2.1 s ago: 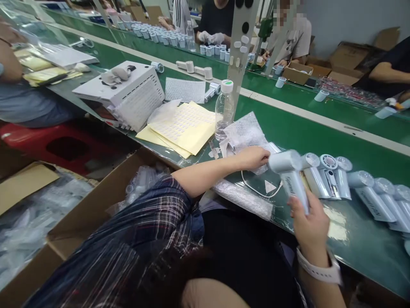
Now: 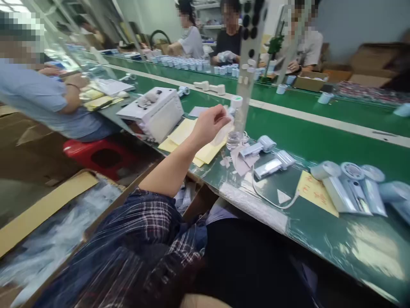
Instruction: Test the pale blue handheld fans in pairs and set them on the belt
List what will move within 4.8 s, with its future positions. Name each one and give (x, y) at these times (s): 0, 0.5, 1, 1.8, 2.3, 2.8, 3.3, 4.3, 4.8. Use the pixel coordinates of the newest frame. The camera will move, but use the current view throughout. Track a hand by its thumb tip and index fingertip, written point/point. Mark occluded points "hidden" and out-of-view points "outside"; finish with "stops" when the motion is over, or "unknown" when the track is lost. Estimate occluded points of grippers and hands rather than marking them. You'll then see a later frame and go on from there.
pale blue handheld fan: (333, 184) (333, 184) (300, 167) hidden hidden hidden hidden hidden hidden
pale blue handheld fan: (356, 187) (356, 187) (356, 187) (356, 187) (356, 187) (345, 179) (326, 180) hidden hidden
bubble wrap bag: (222, 132) (265, 151) (260, 147) hidden hidden hidden hidden hidden hidden
bubble wrap bag: (197, 111) (197, 111) (197, 111) (197, 111) (197, 111) (207, 92) (236, 125) (269, 140) hidden
left hand: (226, 120)/(221, 122) (268, 170)/(269, 172) (267, 164)/(270, 168) unknown

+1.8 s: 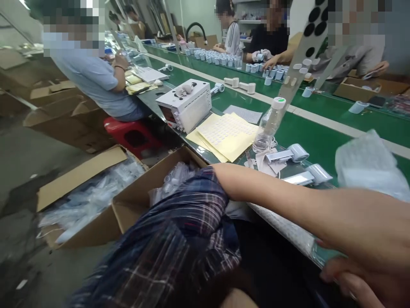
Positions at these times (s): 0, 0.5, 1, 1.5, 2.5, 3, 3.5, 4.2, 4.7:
pale blue handheld fan: (408, 221) (408, 221) (396, 212) (368, 208) hidden hidden hidden hidden hidden
pale blue handheld fan: outside outside outside outside outside outside outside (377, 216) (312, 183)
bubble wrap bag: (243, 114) (243, 114) (244, 89) (273, 129) (311, 152) hidden hidden hidden hidden
bubble wrap bag: hidden hidden hidden hidden hidden hidden hidden (302, 148) (286, 147)

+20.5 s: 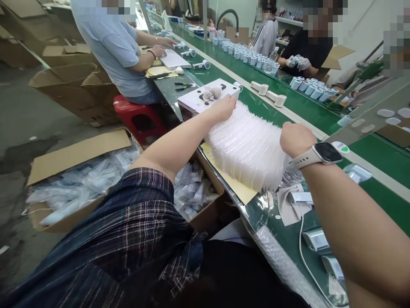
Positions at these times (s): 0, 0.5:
stack of bubble wrap bags: (249, 147) (263, 120)
right hand: (288, 136)/(282, 138) (317, 113)/(310, 120)

